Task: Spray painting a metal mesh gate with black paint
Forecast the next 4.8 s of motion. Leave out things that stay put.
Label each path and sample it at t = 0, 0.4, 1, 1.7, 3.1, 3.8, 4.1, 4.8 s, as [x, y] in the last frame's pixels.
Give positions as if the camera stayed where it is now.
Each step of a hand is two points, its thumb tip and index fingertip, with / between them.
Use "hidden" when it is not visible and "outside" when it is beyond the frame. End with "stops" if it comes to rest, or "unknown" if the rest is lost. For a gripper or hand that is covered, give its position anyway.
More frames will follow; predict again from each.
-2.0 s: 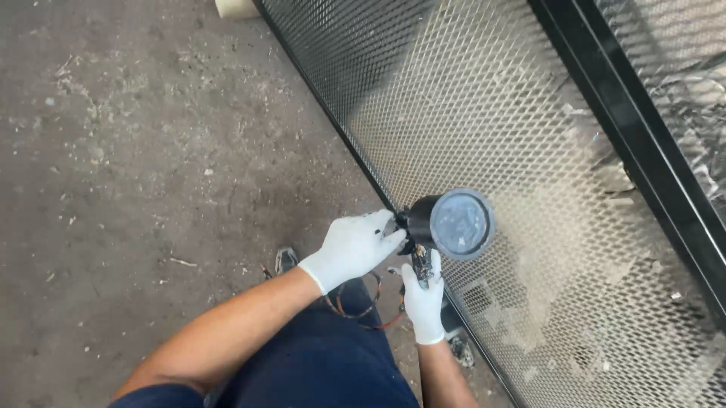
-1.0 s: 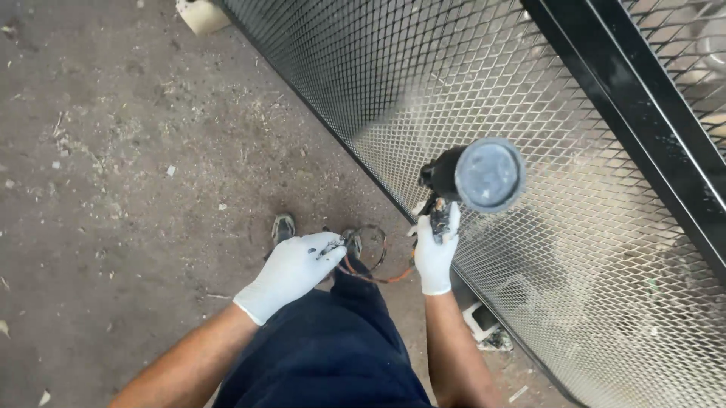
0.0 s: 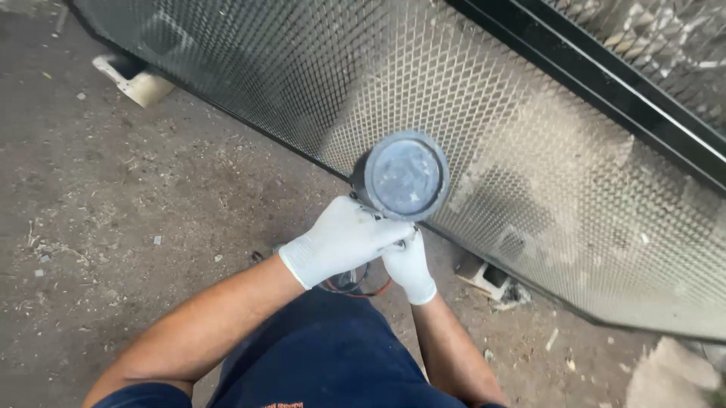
black paint spray gun with cup: [391, 187] [430, 195] [426, 150] [400, 180] [332, 187] [335, 176] [306, 166] [387, 209]
coiled orange air hose: [361, 292] [388, 312] [311, 254] [310, 249] [299, 243] [287, 229] [289, 241] [325, 244]
left hand: [401, 239]/[402, 223] [425, 279]/[428, 250] [253, 229]/[256, 216] [280, 241]/[287, 237] [242, 164]/[252, 159] [248, 163]/[257, 160] [231, 163]/[240, 159] [262, 162]/[272, 159]
right hand: [379, 237]/[377, 226] [408, 241]/[418, 221] [395, 193]/[405, 178] [371, 204]/[380, 190] [320, 211]/[320, 207] [315, 192]/[321, 186] [300, 193]/[302, 180] [364, 224]/[377, 212]

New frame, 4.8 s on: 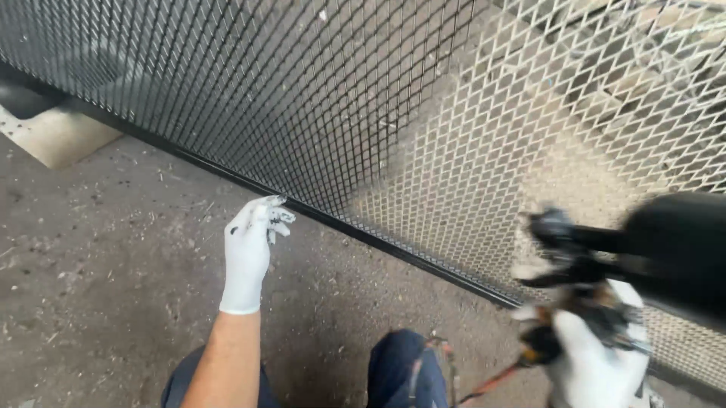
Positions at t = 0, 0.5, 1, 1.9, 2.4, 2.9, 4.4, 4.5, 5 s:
black paint spray gun with cup: [630, 258] [565, 304] [434, 276] [535, 292] [440, 279] [578, 281] [616, 312] [604, 311] [481, 293]
coiled orange air hose: [445, 380] outside outside [440, 400] outside [460, 393] [477, 397] [480, 404] outside
left hand: [262, 204]/[280, 200] [294, 234]/[306, 232] [304, 248]/[316, 244] [321, 248]/[330, 248] [334, 255]/[343, 252] [335, 257]/[343, 254] [340, 259]/[346, 258] stops
right hand: [557, 310]/[576, 274] [512, 332]/[510, 325] [425, 321]/[427, 298] [496, 315]/[487, 324] [440, 321]/[443, 300] [534, 307]/[540, 289] [593, 342]/[586, 314] [579, 335]/[598, 320] [470, 335]/[475, 316]

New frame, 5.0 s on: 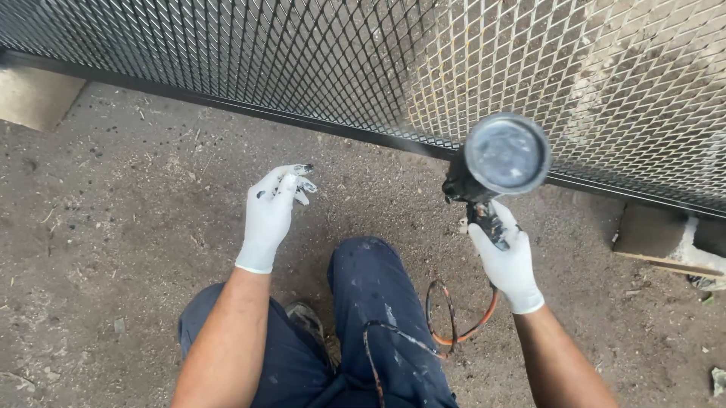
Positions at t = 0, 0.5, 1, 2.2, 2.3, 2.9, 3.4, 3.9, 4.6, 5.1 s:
black paint spray gun with cup: [488, 179] [603, 176] [645, 198] outside outside [514, 206] [702, 184] [586, 210] [723, 199] [674, 201]
coiled orange air hose: [442, 334] [452, 339] [462, 338] [522, 334] [525, 335] [486, 355] [493, 336] [487, 346] [529, 346] [523, 346]
left hand: [292, 175]/[306, 170] [294, 174]/[307, 172] [294, 175]/[307, 172] [440, 242]/[441, 227] [450, 243]/[447, 238] [452, 265]/[446, 253] [453, 266]/[446, 252] [457, 271]/[456, 254] [458, 266]/[457, 254] [457, 272]/[456, 259]
right hand: [473, 231]/[481, 207] [542, 226]/[529, 255] [576, 237]/[570, 236] outside outside [508, 251]/[517, 227] [575, 223]/[578, 226] [545, 254]/[540, 259] [642, 245]/[626, 244] [605, 249]/[597, 275]

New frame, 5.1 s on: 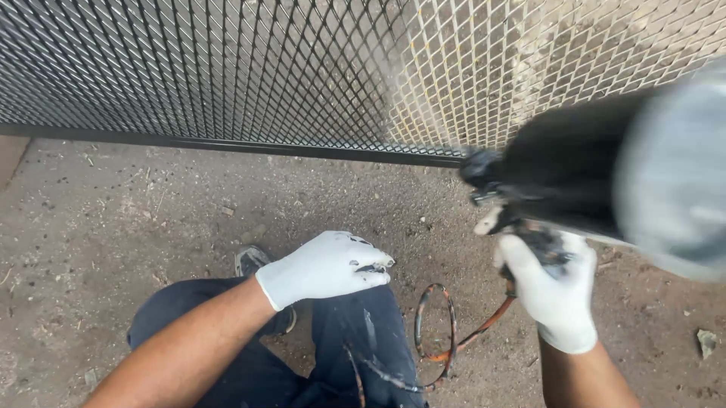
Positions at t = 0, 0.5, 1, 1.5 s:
black paint spray gun with cup: [556, 181] [478, 178] [680, 169] [401, 178]
coiled orange air hose: [437, 349] [458, 354] [436, 339] [410, 336]
left hand: [386, 279]/[389, 265] [386, 282]/[382, 269] [388, 278]/[386, 269] [375, 290]/[349, 286]
right hand: [505, 238]/[500, 265] [471, 241]/[477, 208] [653, 251]/[613, 205] [406, 228]/[406, 200]

